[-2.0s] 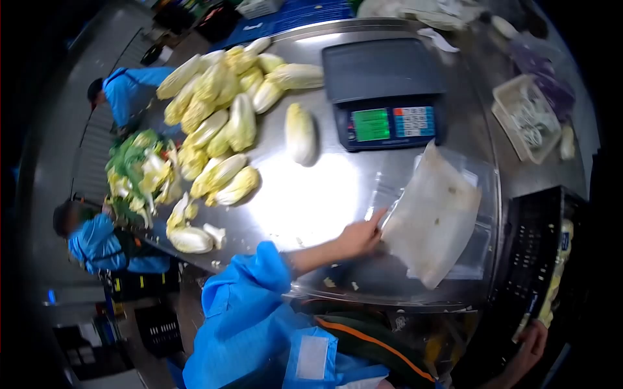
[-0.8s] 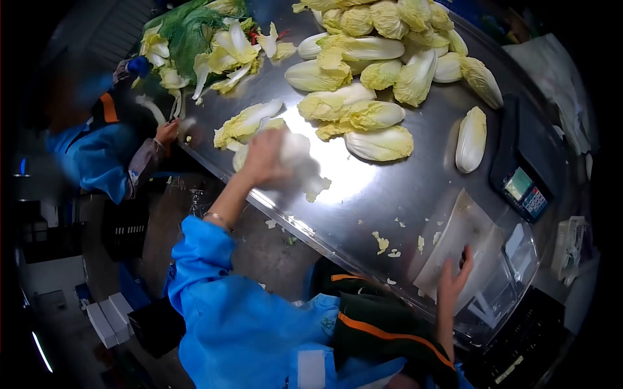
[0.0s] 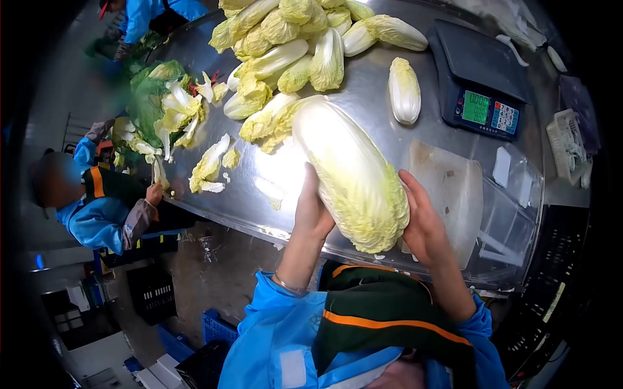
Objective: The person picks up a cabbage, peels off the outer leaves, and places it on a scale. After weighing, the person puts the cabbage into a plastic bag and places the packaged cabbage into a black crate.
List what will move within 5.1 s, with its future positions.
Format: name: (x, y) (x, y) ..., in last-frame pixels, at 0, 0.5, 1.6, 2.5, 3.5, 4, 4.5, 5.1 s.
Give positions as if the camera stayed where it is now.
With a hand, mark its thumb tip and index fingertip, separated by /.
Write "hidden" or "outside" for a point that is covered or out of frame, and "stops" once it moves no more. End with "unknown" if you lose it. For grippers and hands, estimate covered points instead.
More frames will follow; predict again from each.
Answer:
pale yellow napa cabbage: (350, 175) (345, 184) (297, 188) (299, 194) (402, 164) (420, 178) (430, 167) (350, 169)
yellow-green cabbage leaf: hidden hidden hidden (406, 162) (207, 161) stops
long white cabbage leaf: hidden hidden hidden hidden hidden hidden (347, 182) (235, 183)
left hand: (309, 163)/(334, 150) (283, 180)/(325, 154) (254, 208)/(262, 163) (280, 223)/(258, 184) (386, 231)/(365, 180) (413, 196)/(399, 166) (367, 218)/(355, 208) (306, 172)/(329, 149)
right hand: (415, 208)/(400, 175) (381, 246)/(380, 188) (350, 246)/(357, 193) (420, 152)/(408, 141) (424, 189)/(426, 150) (431, 220)/(464, 167) (430, 184)/(459, 158) (391, 239)/(409, 158)

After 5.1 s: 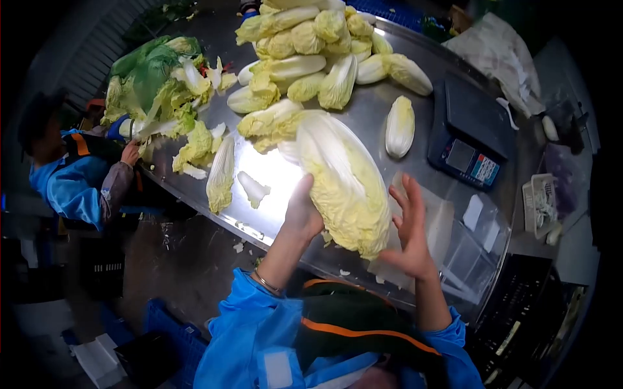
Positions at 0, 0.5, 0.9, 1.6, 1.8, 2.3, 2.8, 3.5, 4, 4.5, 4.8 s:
pale yellow napa cabbage: (343, 183) (328, 207) (265, 257) (215, 254) (254, 210) (377, 226) (394, 220) (383, 234) (392, 228) (387, 225) (394, 223)
broad pale cabbage leaf: hidden (402, 204) (320, 226) (221, 92) (215, 110) stops
left hand: (312, 173)/(332, 160) (291, 181)/(325, 174) (250, 229)/(284, 226) (186, 252)/(210, 223) (228, 215)/(231, 186) (360, 241)/(351, 195) (376, 230)/(376, 208) (286, 189)/(286, 188) (369, 230)/(366, 217) (314, 216)/(311, 198) (366, 241)/(370, 225)
right hand: (379, 245)/(404, 181) (439, 215)/(435, 206) (407, 162)/(406, 155) (183, 165)/(198, 99) (267, 194)/(261, 183) (397, 219)/(390, 194) (403, 237)/(409, 198) (418, 234)/(394, 206) (404, 246)/(409, 206) (424, 222)/(408, 198) (413, 233)/(415, 200)

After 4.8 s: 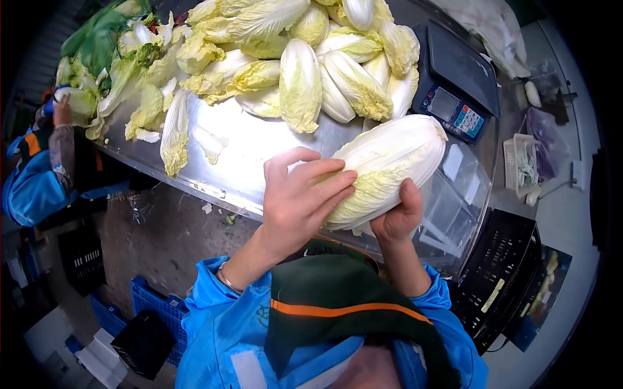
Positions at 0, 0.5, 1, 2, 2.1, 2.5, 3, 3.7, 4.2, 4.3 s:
pale yellow napa cabbage: (378, 171) (394, 161) (394, 170) (388, 167) (385, 168) (384, 172) (363, 150) (382, 163) (358, 158) (365, 153)
left hand: (345, 195)/(348, 175) (364, 179)/(367, 156) (346, 182)/(345, 160) (355, 171)/(353, 154) (351, 166)/(348, 151) (329, 171)/(323, 150) (343, 226)/(323, 154) (323, 203)/(323, 175) (325, 189)/(314, 155) (301, 188)/(298, 153)
right hand: (401, 184)/(399, 144) (412, 181)/(417, 140) (418, 180)/(411, 144) (416, 178)/(411, 142) (415, 176)/(409, 143) (423, 181)/(406, 143) (387, 148)/(378, 124) (401, 152)/(364, 143) (372, 173)/(375, 126) (366, 171)/(380, 120)

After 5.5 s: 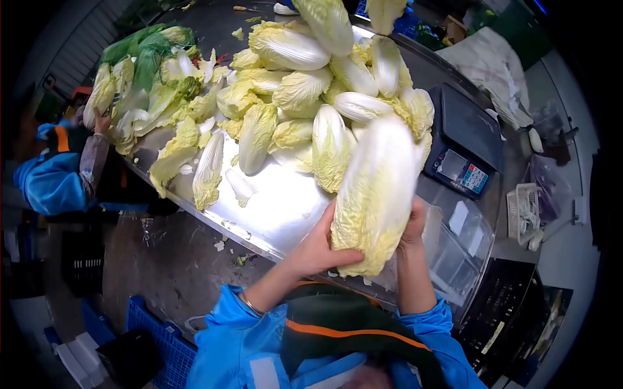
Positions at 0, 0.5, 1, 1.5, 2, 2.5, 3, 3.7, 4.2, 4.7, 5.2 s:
pale yellow napa cabbage: (376, 194) (381, 194) (380, 205) (319, 191) (311, 206) (315, 205) (249, 214) (211, 229) (339, 223) (387, 270) (475, 138)
curled white and yellow cabbage leaf: hidden hidden hidden hidden hidden (343, 204) (287, 225) (296, 239) (303, 248) (309, 243) (315, 253)
left hand: (363, 258)/(347, 196) (340, 245)/(321, 201) (341, 254)/(339, 225) (287, 181)/(299, 166) (288, 198)/(289, 170) (325, 229)/(290, 177) (261, 222)/(215, 202) (174, 223)/(199, 191) (325, 224)/(310, 174) (267, 232)/(290, 216) (274, 211)/(245, 182)
right hand: (416, 199)/(390, 166) (417, 192)/(393, 176) (420, 189)/(397, 176) (350, 236)/(350, 207) (363, 226)/(364, 203) (336, 226)/(348, 203) (298, 218)/(306, 197) (220, 258)/(218, 220) (350, 248)/(346, 205) (412, 279)/(386, 249) (474, 135)/(484, 125)

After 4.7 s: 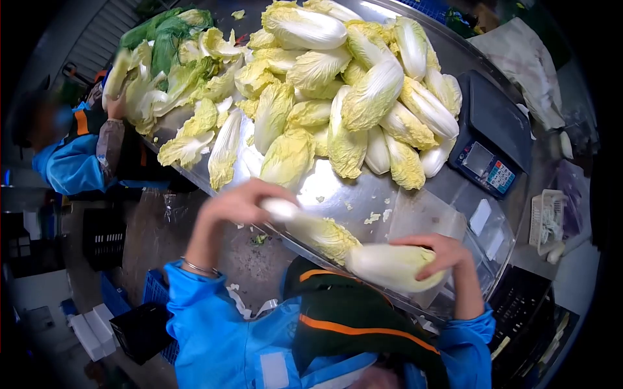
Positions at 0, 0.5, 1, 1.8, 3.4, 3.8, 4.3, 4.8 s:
pale yellow napa cabbage: (394, 267) (504, 133) stops
greenish napa cabbage: (286, 161) (282, 160) (319, 157) (202, 156) (231, 165) (393, 234) (523, 215) (527, 161)
curled white and yellow cabbage leaf: (313, 230) (326, 239) (326, 239) (326, 239) (326, 239) (330, 239) (289, 194) (280, 186)
large greenish cabbage leaf: hidden hidden hidden (340, 144) (193, 115) stops
left hand: (269, 217)/(294, 201) (286, 193)/(258, 162) (301, 217)/(322, 178) (229, 202)/(213, 172) (174, 219)/(179, 177) (303, 246)/(319, 208) (277, 193)/(292, 167) (405, 265)/(401, 237)
right hand: (418, 282)/(395, 244) (503, 130)/(514, 120) (320, 210)/(359, 152) (336, 136)/(330, 139) (252, 159)/(239, 164) (408, 245)/(393, 235) (529, 222)/(537, 213) (539, 180)/(536, 176)

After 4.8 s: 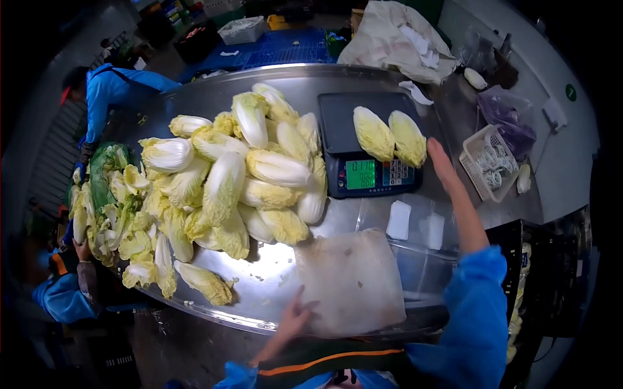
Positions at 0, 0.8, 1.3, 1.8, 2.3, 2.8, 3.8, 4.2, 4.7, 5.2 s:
pale yellow napa cabbage: (374, 134) (374, 134) (378, 179) (360, 270) (364, 268) (382, 270) (376, 351) (369, 311) (346, 293) (347, 296)
greenish napa cabbage: (407, 138) (407, 138) (423, 179) (396, 263) (391, 263) (400, 261) (390, 360) (390, 312) (375, 290) (375, 292)
translucent white plastic sheet: (351, 282) (351, 282) (351, 282) (351, 282) (377, 272) (381, 276) (377, 353) (371, 312) (359, 300) (359, 301)
clear plastic bag with white label: (401, 248) (401, 248) (401, 248) (401, 248) (401, 248) (401, 248) (388, 256) (382, 255) (367, 277) (363, 287)
left hand: (311, 309)/(301, 287) (363, 153)/(342, 142) (376, 196)/(362, 178) (349, 282)/(343, 260) (359, 261)/(359, 254) (396, 280)/(380, 254) (368, 283)/(367, 280) (375, 280)/(373, 271) (342, 277)/(338, 271) (323, 312)/(326, 306)
right hand: (428, 147)/(429, 143) (445, 180)/(457, 155) (438, 197)/(430, 187) (409, 264)/(425, 245) (389, 251)/(397, 232) (395, 247)/(397, 242) (387, 340)/(380, 335) (396, 284)/(399, 279) (388, 303)/(386, 299) (382, 327)/(380, 322)

